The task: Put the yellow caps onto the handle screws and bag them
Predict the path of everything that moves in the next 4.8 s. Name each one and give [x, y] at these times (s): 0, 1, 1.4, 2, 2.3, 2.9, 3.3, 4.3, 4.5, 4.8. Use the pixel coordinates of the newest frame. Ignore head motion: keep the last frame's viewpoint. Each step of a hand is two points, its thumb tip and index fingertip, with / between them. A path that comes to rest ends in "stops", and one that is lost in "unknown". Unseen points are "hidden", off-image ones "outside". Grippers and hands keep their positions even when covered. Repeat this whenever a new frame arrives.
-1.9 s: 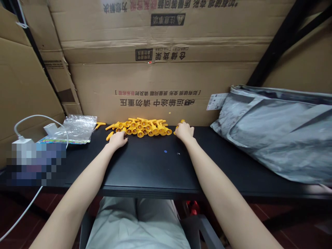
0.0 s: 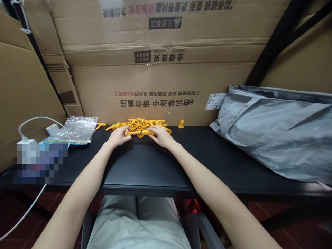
left hand: [129, 136]/[130, 133] [132, 137]/[133, 132] [130, 136]/[132, 130] [131, 136]/[132, 130] [131, 136]/[133, 130] [132, 136]/[132, 130] [135, 136]/[132, 131] stops
right hand: [149, 135]/[145, 130] [148, 136]/[143, 131] [148, 133]/[150, 133] [149, 128]/[150, 135] [149, 128]/[152, 136] [149, 135]/[148, 127] [149, 134]/[149, 129] [148, 130]/[152, 134] [149, 128]/[153, 135] [148, 127]/[152, 133]

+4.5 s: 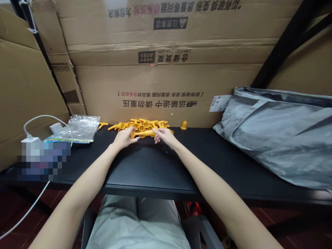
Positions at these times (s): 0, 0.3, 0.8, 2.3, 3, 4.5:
yellow handle screw: [137, 134] [137, 134] [154, 115] hidden hidden hidden
yellow cap: [149, 133] [149, 132] [164, 120] hidden hidden hidden
yellow handle screw: [103, 124] [103, 124] [103, 124] [103, 124] [107, 125] [105, 118]
left hand: [138, 138]/[135, 131] [138, 138]/[136, 131] [130, 130]/[129, 128] [106, 132]/[99, 130] [109, 132]/[110, 133] [106, 120]/[108, 118]
right hand: [151, 129]/[155, 136] [151, 128]/[154, 134] [162, 121]/[168, 121] [162, 133]/[159, 128] [159, 133]/[155, 126] [157, 133]/[153, 126]

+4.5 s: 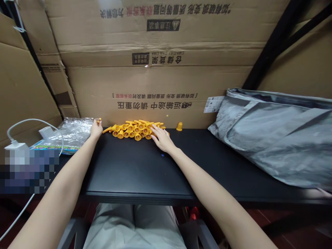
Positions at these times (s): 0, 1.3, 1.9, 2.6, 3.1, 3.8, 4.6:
yellow handle screw: [99, 121] hidden [113, 126] [125, 135] [126, 135] [128, 136] [129, 136]
yellow cap: [179, 127] [179, 126] [180, 114] [148, 132] [145, 134] stops
right hand: [152, 135]/[149, 128] [175, 129]/[176, 127] [176, 116]/[179, 113] [154, 135]/[149, 130] [152, 138]/[145, 132] [144, 132]/[146, 136] [148, 127]/[148, 139]

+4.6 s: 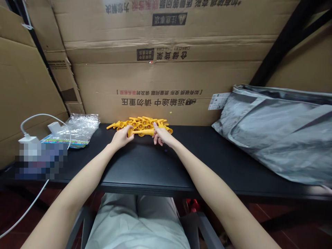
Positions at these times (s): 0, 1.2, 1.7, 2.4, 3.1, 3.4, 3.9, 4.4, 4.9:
yellow handle screw: [134, 131] [133, 133] [133, 133] [136, 136] [135, 135] [135, 134] [136, 134] [134, 133] [160, 111]
yellow cap: [149, 131] [147, 132] [147, 132] [148, 136] [149, 133] [148, 134] [150, 136] [145, 134] [169, 119]
left hand: [132, 135]/[132, 129] [132, 135]/[132, 129] [135, 136]/[132, 131] [139, 138]/[136, 134] [138, 138]/[134, 133] [138, 139]/[134, 133] [138, 139]/[135, 132] [135, 139]/[134, 129] [132, 134]/[132, 125]
right hand: [152, 123]/[152, 135] [147, 132]/[148, 131] [146, 135]/[146, 126] [147, 131]/[149, 136] [145, 135]/[148, 133] [145, 134]/[150, 135] [145, 132]/[148, 134] [149, 131]/[145, 133] [168, 118]/[167, 116]

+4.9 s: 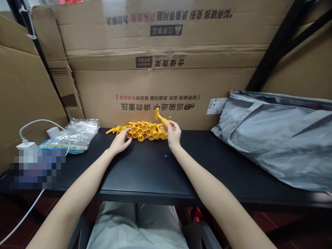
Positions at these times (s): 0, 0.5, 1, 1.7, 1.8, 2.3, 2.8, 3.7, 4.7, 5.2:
clear plastic bag with colorful header: [76, 136] [76, 136] [77, 136] [78, 135] [78, 135] [89, 123] [116, 140] [111, 143] [106, 147] [109, 147]
yellow handle screw with cap fitted: hidden hidden hidden hidden hidden hidden hidden [152, 116] [140, 149] [136, 150]
left hand: [131, 139]/[131, 129] [131, 139]/[132, 133] [101, 139]/[96, 131] [96, 137]/[88, 128] [95, 136]/[88, 126] [96, 129]/[95, 114] [110, 151]/[121, 142] [115, 148]/[116, 144] [129, 146]/[126, 149] [130, 143]/[129, 145]
right hand: [167, 123]/[166, 120] [158, 131]/[158, 123] [156, 133]/[158, 123] [156, 133]/[158, 123] [156, 133]/[158, 123] [155, 131]/[159, 120] [138, 127]/[138, 124] [155, 120]/[156, 117] [147, 149]/[145, 145] [141, 151]/[142, 146]

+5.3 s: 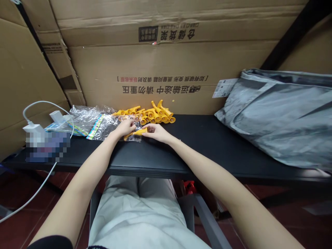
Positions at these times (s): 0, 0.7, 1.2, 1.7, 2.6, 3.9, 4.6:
clear plastic bag with colorful header: [114, 128] [113, 129] [118, 129] [127, 127] [134, 129] [137, 127] [130, 128]
yellow handle screw with cap fitted: [136, 133] [128, 134] [128, 130] [130, 130] [125, 132] [126, 133] [124, 134]
left hand: [134, 126]/[132, 128] [130, 122]/[129, 124] [108, 122]/[99, 117] [114, 119]/[114, 117] [117, 120]/[119, 118] [122, 119]/[121, 111] [126, 120]/[123, 113]
right hand: [141, 134]/[141, 130] [131, 138]/[131, 136] [132, 134]/[131, 132] [134, 133]/[136, 131] [132, 137]/[130, 132] [132, 139]/[129, 132] [140, 125]/[139, 126]

